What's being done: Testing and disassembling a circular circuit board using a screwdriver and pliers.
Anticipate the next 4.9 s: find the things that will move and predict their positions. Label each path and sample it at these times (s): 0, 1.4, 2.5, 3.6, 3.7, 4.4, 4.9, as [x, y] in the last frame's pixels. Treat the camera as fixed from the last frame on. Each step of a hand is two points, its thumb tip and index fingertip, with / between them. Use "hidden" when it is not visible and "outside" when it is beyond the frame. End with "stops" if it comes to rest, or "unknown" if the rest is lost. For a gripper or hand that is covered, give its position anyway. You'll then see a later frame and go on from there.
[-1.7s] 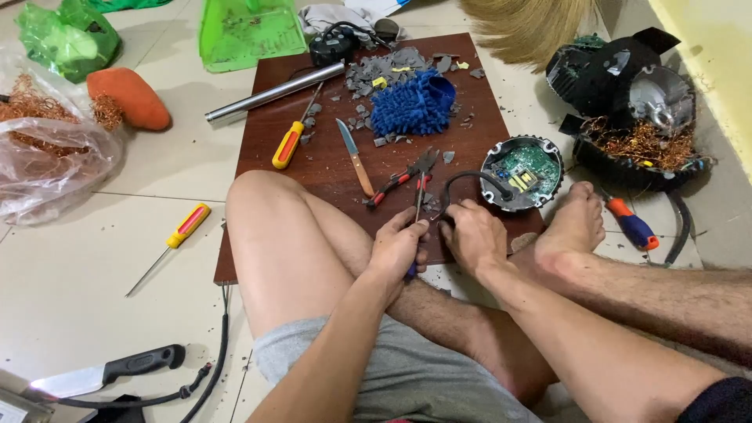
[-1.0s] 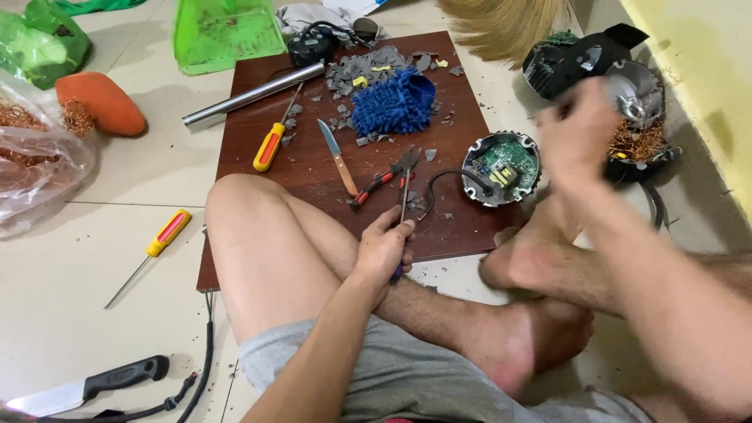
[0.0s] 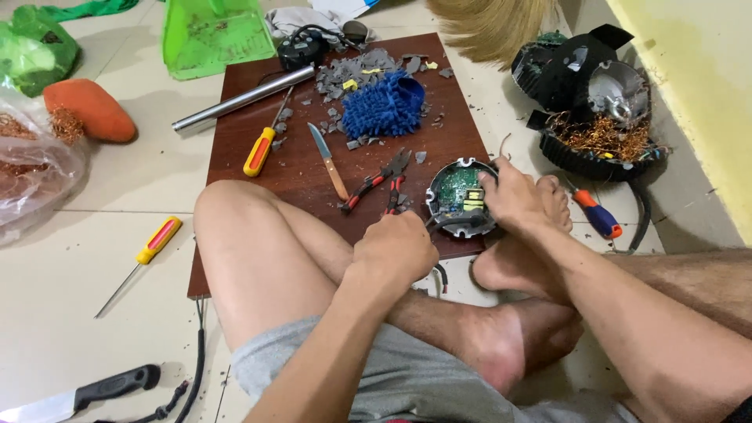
round black housing with green circuit board: [463, 197] [473, 187] [479, 195] [483, 194] [482, 190] [467, 210] [479, 210]
blue-handled screwdriver: [427, 226] [446, 235] hidden [459, 235] [465, 232] hidden hidden
left hand: [412, 240]/[407, 242] [433, 251]/[445, 241] [436, 251]/[434, 253] [452, 261]/[457, 242] [462, 256]/[472, 240] [432, 274]/[434, 277] [435, 216]/[429, 225]
right hand: [483, 175]/[488, 169] [506, 162]/[523, 166] [498, 152]/[507, 166] [506, 158]/[513, 168] [504, 158]/[513, 167] [481, 177]/[488, 178] [483, 180]/[490, 180]

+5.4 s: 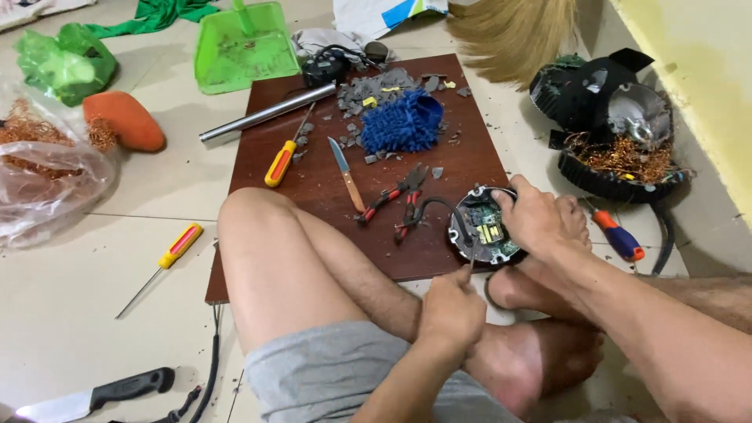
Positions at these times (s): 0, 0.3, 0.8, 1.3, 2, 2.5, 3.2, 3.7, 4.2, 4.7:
blue-handled screwdriver: [470, 268] [459, 255] hidden hidden [433, 251] [438, 228] [455, 237] [418, 270] [428, 266] [438, 263]
left hand: [465, 295]/[475, 272] [458, 273]/[466, 274] [448, 249]/[440, 252] [449, 243]/[440, 243] [429, 253]/[436, 252] [434, 230]/[445, 232] [434, 264]/[435, 268] [469, 270]/[469, 273] [437, 272]/[442, 268] [412, 276]/[419, 274]

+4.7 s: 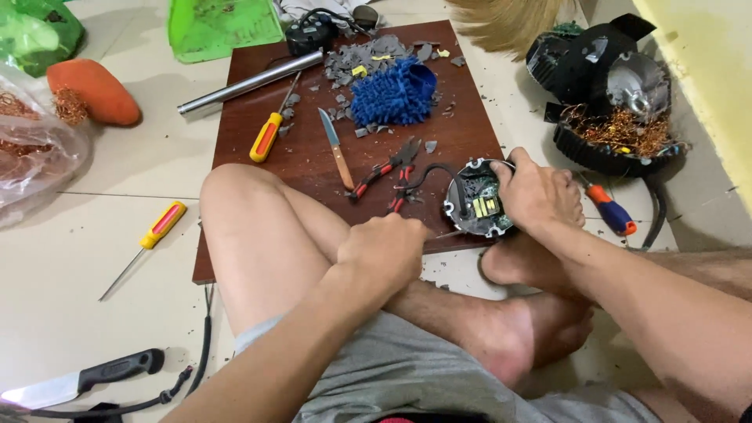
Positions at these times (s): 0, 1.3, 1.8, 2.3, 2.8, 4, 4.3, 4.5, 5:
blue-handled screwdriver: [430, 239] [432, 239] [438, 239] [444, 238] [450, 238] [429, 236] [434, 235] [436, 235] hidden
left hand: [404, 252]/[411, 250] [425, 240]/[436, 238] [433, 239]/[426, 239] [437, 230]/[437, 229] [430, 251]/[432, 252] [469, 239]/[472, 238] [434, 194]/[445, 201] [428, 242]/[434, 242] [445, 228]/[451, 230]

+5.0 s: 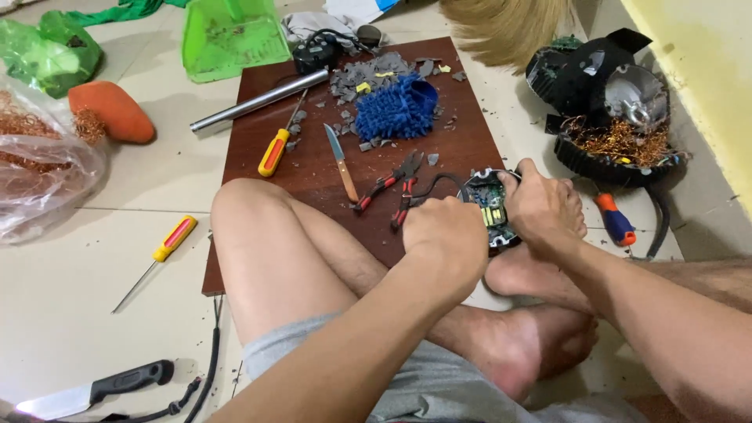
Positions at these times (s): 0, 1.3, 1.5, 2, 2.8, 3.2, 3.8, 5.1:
round black housing with green circuit board: [492, 208] [493, 213] [488, 215] [493, 215] [465, 187] [464, 186] [430, 121] [464, 203]
blue-handled screwdriver: hidden [412, 237] [442, 228] [441, 230] [406, 218] [409, 230] [387, 221] [433, 241]
left hand: [450, 238]/[456, 241] [457, 227]/[462, 231] [432, 229]/[432, 226] [434, 230]/[421, 244] [399, 220]/[405, 225] [408, 240]/[410, 236] [391, 222]/[394, 225] [431, 253]/[440, 248]
right hand: [506, 173]/[516, 176] [497, 180]/[505, 180] [498, 181]/[506, 182] [498, 179]/[505, 180] [476, 161]/[504, 158] [469, 182]/[490, 170] [440, 140]/[445, 96] [483, 164]/[489, 164]

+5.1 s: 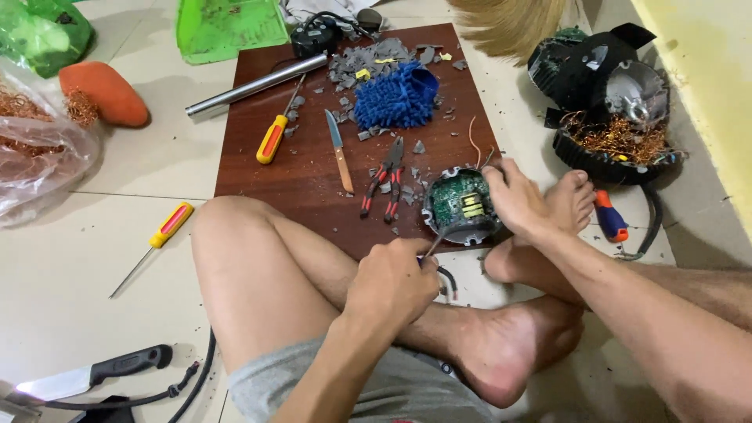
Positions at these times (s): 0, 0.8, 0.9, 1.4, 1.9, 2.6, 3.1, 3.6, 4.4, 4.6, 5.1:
round black housing with green circuit board: [462, 206] [483, 215] [483, 210] [488, 209] [487, 205] [486, 204] [491, 193] [490, 199] [492, 199] [486, 201] [495, 196]
blue-handled screwdriver: [428, 253] [451, 253] [454, 253] [466, 254] [458, 252] [446, 249] [453, 251] [454, 242] [434, 246] [419, 253] [429, 248]
left hand: [425, 266]/[435, 258] [476, 263]/[468, 266] [483, 265]/[476, 268] [453, 300]/[458, 253] [504, 277]/[498, 283] [432, 271]/[445, 252] [454, 265]/[459, 245] [438, 268]/[441, 267] [434, 247]/[441, 238] [421, 247]/[426, 236] [428, 244]/[437, 236]
right hand: [482, 167]/[488, 165] [470, 168]/[476, 176] [466, 166]/[473, 175] [484, 163]/[505, 163] [490, 161]/[505, 159] [493, 155]/[501, 168] [522, 150]/[533, 165] [514, 156]/[523, 160] [503, 159]/[502, 164] [500, 159]/[498, 164] [513, 154]/[513, 163]

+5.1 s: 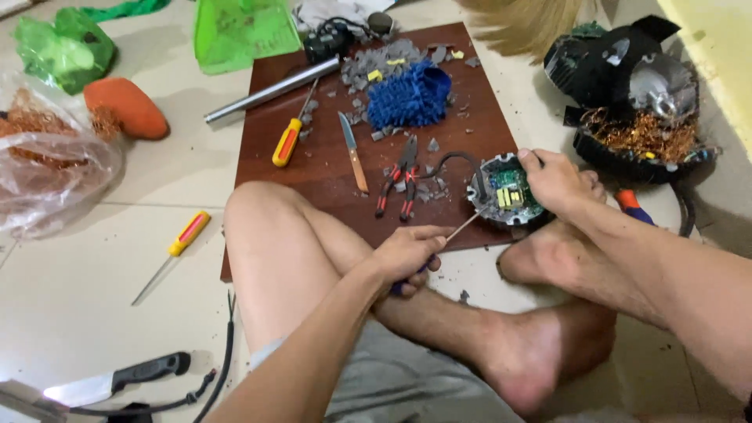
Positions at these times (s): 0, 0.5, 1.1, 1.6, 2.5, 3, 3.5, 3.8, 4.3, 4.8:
round black housing with green circuit board: [508, 192] [497, 195] [497, 192] [498, 197] [503, 198] [499, 206] [504, 202] [499, 199] [502, 188] [502, 200]
blue-handled screwdriver: [442, 244] [463, 235] hidden hidden [453, 221] [443, 220] [434, 219] [421, 206] [419, 201] [442, 255]
left hand: [441, 240]/[450, 232] [458, 258]/[450, 260] [447, 242]/[455, 249] [445, 262]/[451, 266] [444, 230]/[448, 226] [445, 229]/[436, 225] [427, 216]/[408, 225] [412, 206]/[399, 218] [418, 216]/[420, 212] [438, 270]/[444, 259]
right hand: [525, 148]/[525, 158] [520, 151]/[518, 169] [518, 144]/[529, 162] [522, 150]/[533, 168] [520, 153]/[526, 162] [506, 161]/[505, 167] [507, 162]/[506, 168] [507, 155]/[510, 163] [529, 141]/[543, 159] [515, 152]/[517, 167]

